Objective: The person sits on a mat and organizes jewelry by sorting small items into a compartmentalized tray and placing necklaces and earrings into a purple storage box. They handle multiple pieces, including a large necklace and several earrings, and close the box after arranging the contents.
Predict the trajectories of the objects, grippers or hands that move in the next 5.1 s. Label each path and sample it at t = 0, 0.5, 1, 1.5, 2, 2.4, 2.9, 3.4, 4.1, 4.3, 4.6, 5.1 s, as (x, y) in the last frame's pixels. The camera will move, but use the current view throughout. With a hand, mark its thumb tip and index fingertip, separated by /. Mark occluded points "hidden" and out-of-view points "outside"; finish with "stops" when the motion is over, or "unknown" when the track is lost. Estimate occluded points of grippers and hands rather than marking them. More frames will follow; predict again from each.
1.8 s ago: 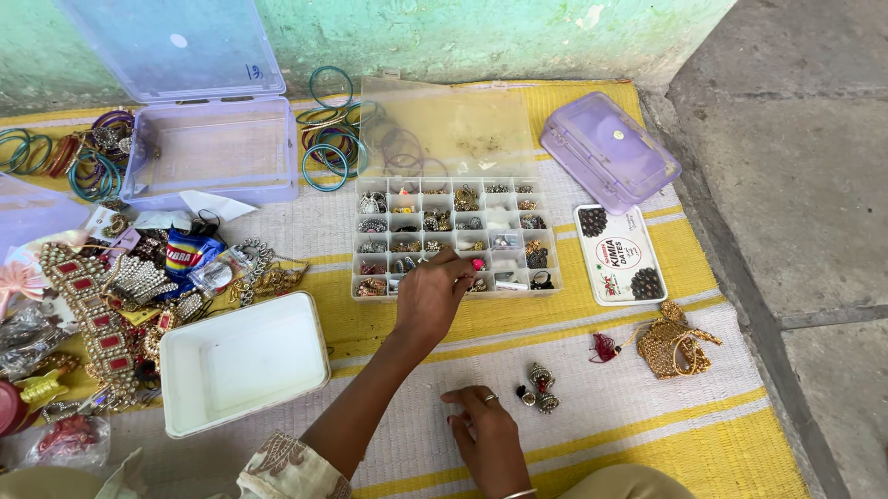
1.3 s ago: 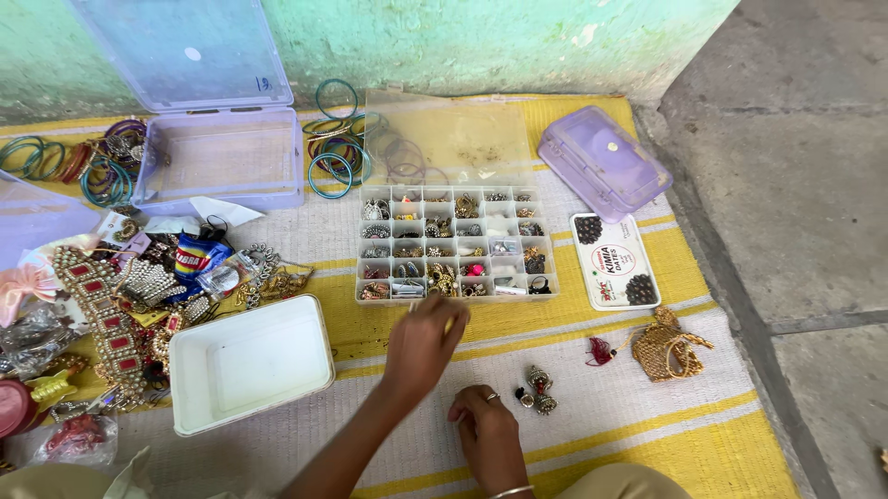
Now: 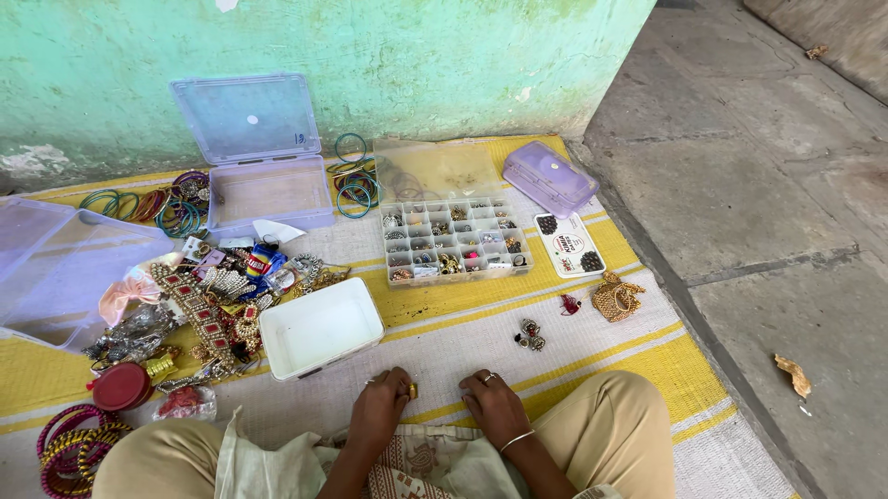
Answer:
white plastic tub: (320, 328) (320, 328) (320, 328) (320, 328) (314, 327) (404, 335) (419, 334) (439, 332) (448, 321) (449, 323) (455, 327) (460, 332)
small white earring card: (412, 391) (436, 405) (450, 390) (462, 378) hidden hidden hidden hidden hidden hidden hidden hidden
left hand: (405, 399)/(406, 384) (427, 411)/(426, 398) (433, 409)/(432, 402) (418, 383)/(418, 366) (342, 363)/(339, 353) (412, 381)/(414, 368) (408, 379)/(408, 364) (402, 362)/(387, 337) (412, 362)/(393, 337) (414, 364)/(394, 334) (417, 367)/(400, 339) (302, 331)/(278, 310)
right hand: (467, 398)/(464, 387) (441, 416)/(440, 397) (443, 412)/(446, 399) (467, 385)/(464, 375) (570, 370)/(574, 364) (566, 370)/(572, 362) (580, 392)/(593, 371) (526, 372)/(533, 373) (515, 343)/(521, 316) (526, 338)/(530, 319) (551, 328)/(552, 324) (505, 353)/(511, 339)

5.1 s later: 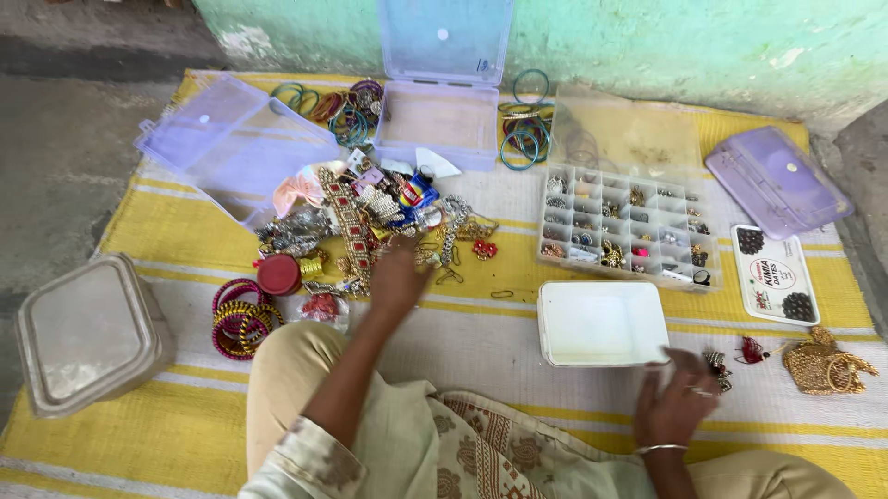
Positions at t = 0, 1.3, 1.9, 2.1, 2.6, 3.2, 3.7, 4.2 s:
white plastic tub: (602, 323) (590, 313) (862, 365) outside outside stops
small purple hinged jewelry box: (777, 180) (777, 180) (777, 180) (777, 180) (777, 180) (798, 151) (862, 156) (658, 290)
gold choker necklace with red stones: (350, 226) (343, 199) (353, 206) stops
left hand: (436, 266)/(417, 237) (355, 245)/(337, 222) (389, 241)/(367, 208) (405, 238)/(392, 205) (476, 234)/(476, 201) (502, 235)/(508, 204) (492, 239)/(494, 206) (510, 274)/(511, 248)
right hand: (653, 367)/(666, 353) (599, 364)/(601, 347) (837, 413)/(856, 406) (874, 473)/outside (802, 253)/(822, 244) (788, 208)/(811, 200) (844, 210)/(868, 212) (689, 375)/(701, 373)

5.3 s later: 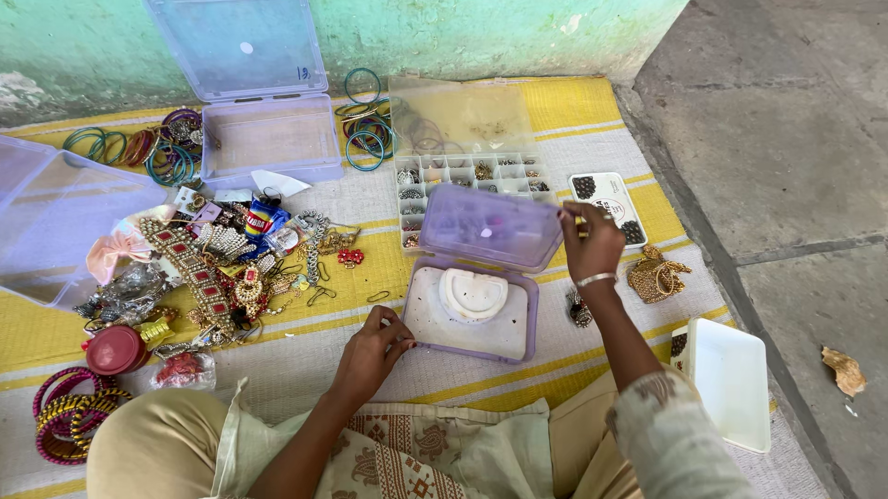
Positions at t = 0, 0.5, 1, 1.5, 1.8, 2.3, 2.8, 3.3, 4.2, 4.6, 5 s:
gold choker necklace with red stones: (198, 273) (198, 273) (198, 273) (198, 273) (189, 256) (180, 266) (232, 222) (408, 302) (468, 335) stops
left hand: (412, 344)/(406, 340) (412, 347)/(407, 342) (415, 349)/(409, 339) (261, 281)/(202, 276) (218, 294)/(185, 285) (166, 258)/(168, 250) (211, 213)/(213, 200) (393, 291)/(407, 279) (369, 330)/(383, 301) (370, 314)/(366, 302) (395, 324)/(390, 318)
right hand: (558, 218)/(566, 204) (529, 241)/(557, 206) (527, 275)/(545, 231) (474, 371)/(471, 359) (474, 370)/(471, 359) (471, 374)/(469, 363) (472, 368)/(469, 357) (453, 323)/(470, 273) (521, 348)/(513, 309) (519, 367)/(517, 314) (515, 357)/(514, 321)

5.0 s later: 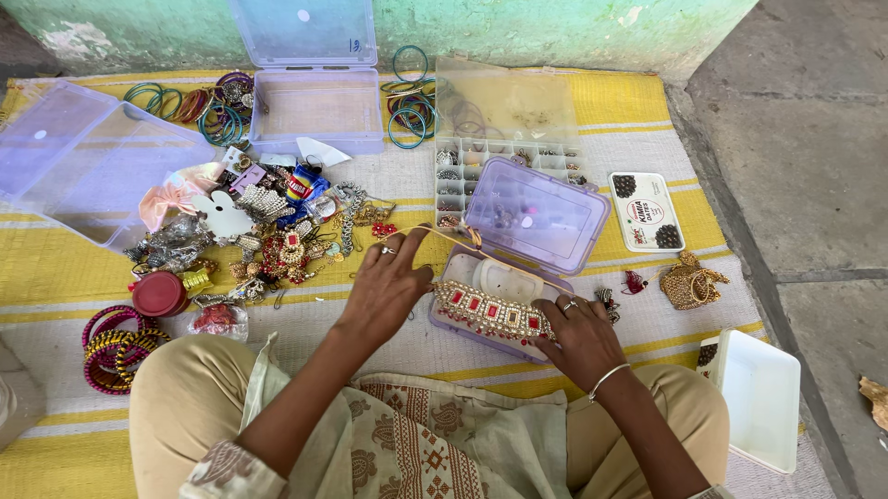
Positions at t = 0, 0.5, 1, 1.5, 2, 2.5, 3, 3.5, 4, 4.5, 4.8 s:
gold choker necklace with red stones: (493, 312) (495, 317) (493, 310) (499, 312) (507, 307) (521, 301) (525, 301) (527, 300) (520, 309) (506, 308) (504, 311)
left hand: (422, 296)/(417, 289) (431, 290)/(427, 293) (454, 278)/(446, 221) (499, 245)/(503, 227) (514, 256)/(521, 249) (524, 274)/(523, 248) (564, 213)/(561, 200) (581, 210)/(575, 205) (545, 249)/(539, 247) (517, 245)/(521, 236) (523, 245)/(522, 238)
right hand: (536, 342)/(539, 306) (546, 336)/(547, 325) (531, 337)/(530, 321) (513, 267)/(517, 251) (595, 177)/(590, 176) (586, 180)/(581, 182) (569, 204)/(566, 202) (585, 202)/(586, 200) (612, 192)/(611, 187) (536, 249)/(535, 239) (527, 239)/(526, 239)

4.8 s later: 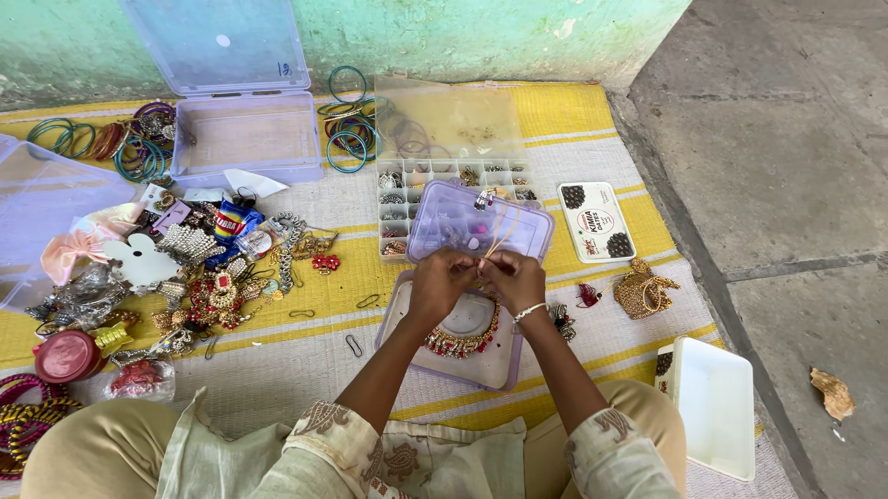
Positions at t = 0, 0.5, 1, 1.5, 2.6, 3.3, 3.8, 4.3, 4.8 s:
gold and red pendant earring with chain: (222, 291) (222, 291) (222, 291) (222, 291) (222, 291) (222, 291) (241, 292) (257, 273) (315, 304)
left hand: (476, 270)/(475, 262) (473, 285)/(469, 278) (438, 291)/(434, 276) (441, 301)/(433, 278) (380, 349)/(381, 330) (252, 308)/(235, 290) (247, 299)/(232, 290) (260, 281)/(259, 282) (314, 304)/(318, 298)
right hand: (482, 262)/(482, 262) (487, 255)/(493, 261) (496, 303)/(501, 293) (494, 310)/(504, 300) (467, 381)/(493, 341) (454, 387)/(469, 360) (454, 385)/(465, 360) (454, 383)/(465, 360) (439, 377)/(443, 359)

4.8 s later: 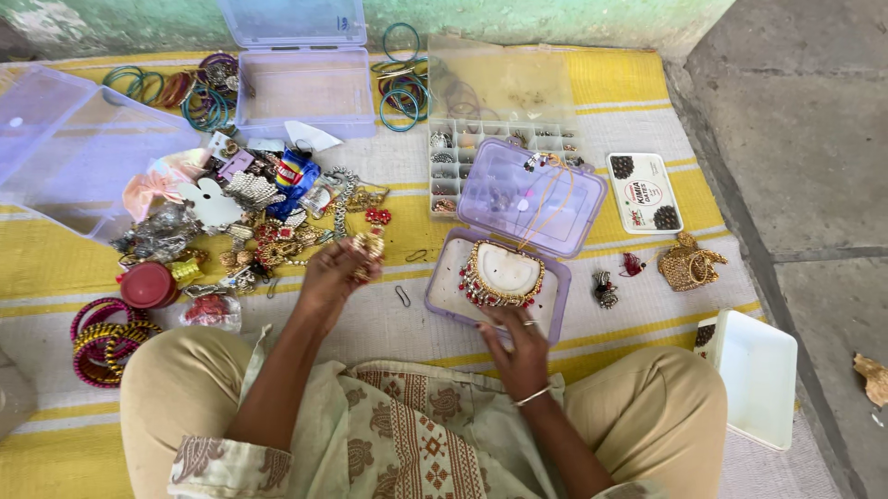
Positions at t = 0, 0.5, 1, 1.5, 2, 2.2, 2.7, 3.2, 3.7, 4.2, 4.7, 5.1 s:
gold and red pendant earring with chain: (366, 251) (438, 318) (453, 311) (443, 315) (451, 326) (453, 326) (447, 310) (451, 271) stops
left hand: (363, 253)/(366, 248) (426, 317)/(436, 317) (395, 299)/(400, 295) (436, 333)/(442, 325) (439, 348)/(448, 339) (441, 343)/(447, 342) (438, 337)/(443, 325) (442, 299)/(435, 273) (450, 298)/(440, 300) (460, 310)/(441, 302) (459, 314)/(443, 299) (456, 312)/(436, 311)
right hand: (480, 327)/(486, 310) (454, 314)/(436, 315) (471, 310)/(463, 306) (450, 326)/(447, 305) (484, 306)/(467, 297) (485, 298)/(476, 287) (488, 261)/(481, 256) (487, 225)/(483, 218) (480, 232)/(477, 223) (480, 236)/(469, 228) (477, 232)/(465, 228) (463, 248)/(451, 244)

